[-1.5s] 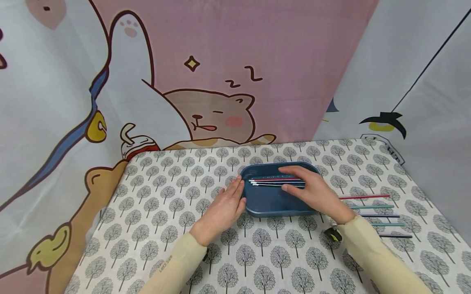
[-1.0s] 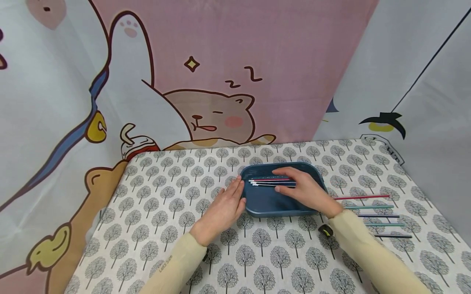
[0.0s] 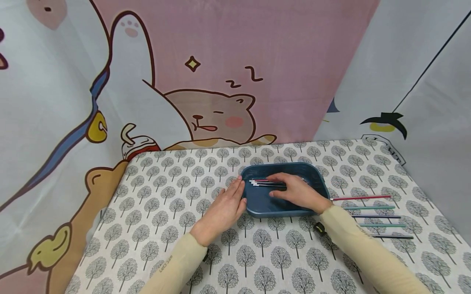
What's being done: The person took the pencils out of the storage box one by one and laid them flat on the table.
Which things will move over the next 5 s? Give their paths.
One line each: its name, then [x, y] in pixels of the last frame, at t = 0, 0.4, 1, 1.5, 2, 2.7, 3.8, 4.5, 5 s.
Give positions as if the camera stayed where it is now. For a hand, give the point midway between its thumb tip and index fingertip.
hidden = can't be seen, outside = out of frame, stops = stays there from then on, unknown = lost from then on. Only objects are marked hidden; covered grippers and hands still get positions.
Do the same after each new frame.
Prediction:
black pencil: [280, 185] [280, 185] [281, 190] [283, 195] [284, 197] [285, 195] [297, 181] [325, 183] [347, 185]
right hand: [273, 186] [273, 188] [273, 193] [275, 197] [277, 197] [278, 195] [294, 184] [320, 185] [342, 186]

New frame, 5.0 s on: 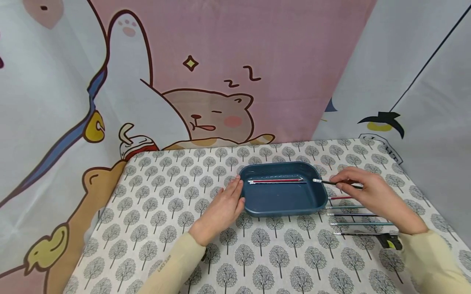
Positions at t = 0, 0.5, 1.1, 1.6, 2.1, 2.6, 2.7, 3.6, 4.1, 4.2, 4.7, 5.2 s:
black pencil: [344, 184] [352, 182] [356, 181] [352, 184] [353, 187] stops
right hand: [340, 185] [348, 182] [353, 182] [347, 185] [343, 187] [341, 189] [341, 190] [343, 186] [338, 175] [333, 174] [304, 171] [285, 171]

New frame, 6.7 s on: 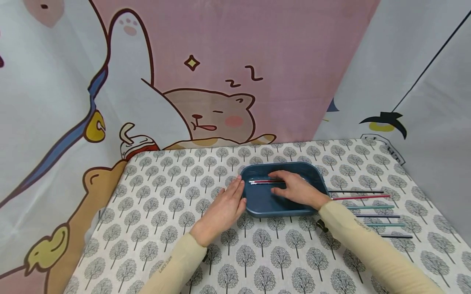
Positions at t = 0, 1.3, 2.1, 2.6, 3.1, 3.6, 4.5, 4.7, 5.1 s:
blue pencil: [277, 183] [279, 190] [282, 194] [283, 189] [287, 183] [295, 179] [320, 185] [325, 187] [336, 194]
right hand: [275, 183] [277, 192] [280, 195] [280, 190] [284, 183] [293, 178] [320, 184] [326, 187] [337, 194]

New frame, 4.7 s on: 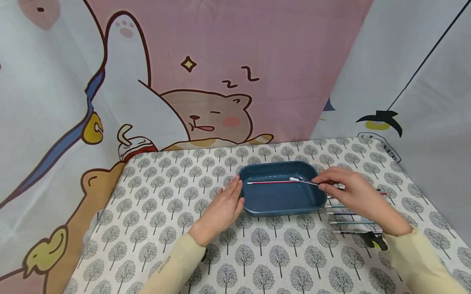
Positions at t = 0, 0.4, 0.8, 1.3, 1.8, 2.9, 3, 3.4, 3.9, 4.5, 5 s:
blue pencil: [322, 185] [333, 192] [349, 204] [362, 215] [366, 225] [371, 240] [371, 240] [371, 241] [371, 243] stops
right hand: [323, 185] [334, 192] [349, 204] [362, 216] [369, 227] [373, 243] [372, 243] [371, 243] [370, 244] [371, 244] [371, 232]

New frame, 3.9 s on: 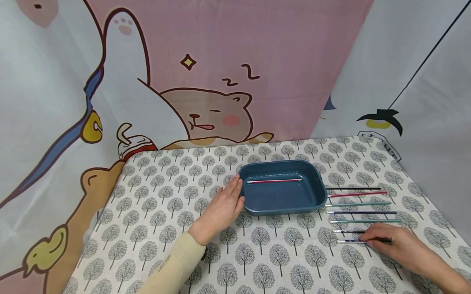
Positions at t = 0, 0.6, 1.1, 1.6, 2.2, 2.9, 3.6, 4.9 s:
right hand: [370, 243] [372, 243] [371, 231] [352, 206] [314, 181] [287, 160] [265, 164] [264, 180]

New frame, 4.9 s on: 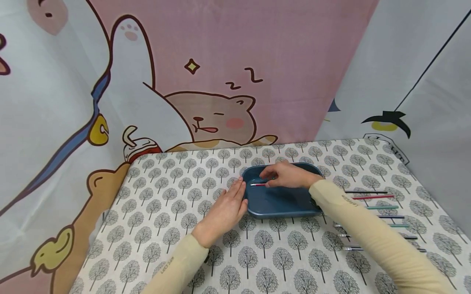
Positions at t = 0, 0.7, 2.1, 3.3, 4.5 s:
red pencil: [278, 185] [279, 185] [281, 175] [312, 170] [351, 170]
right hand: [268, 182] [270, 188] [271, 176] [305, 171] [342, 169]

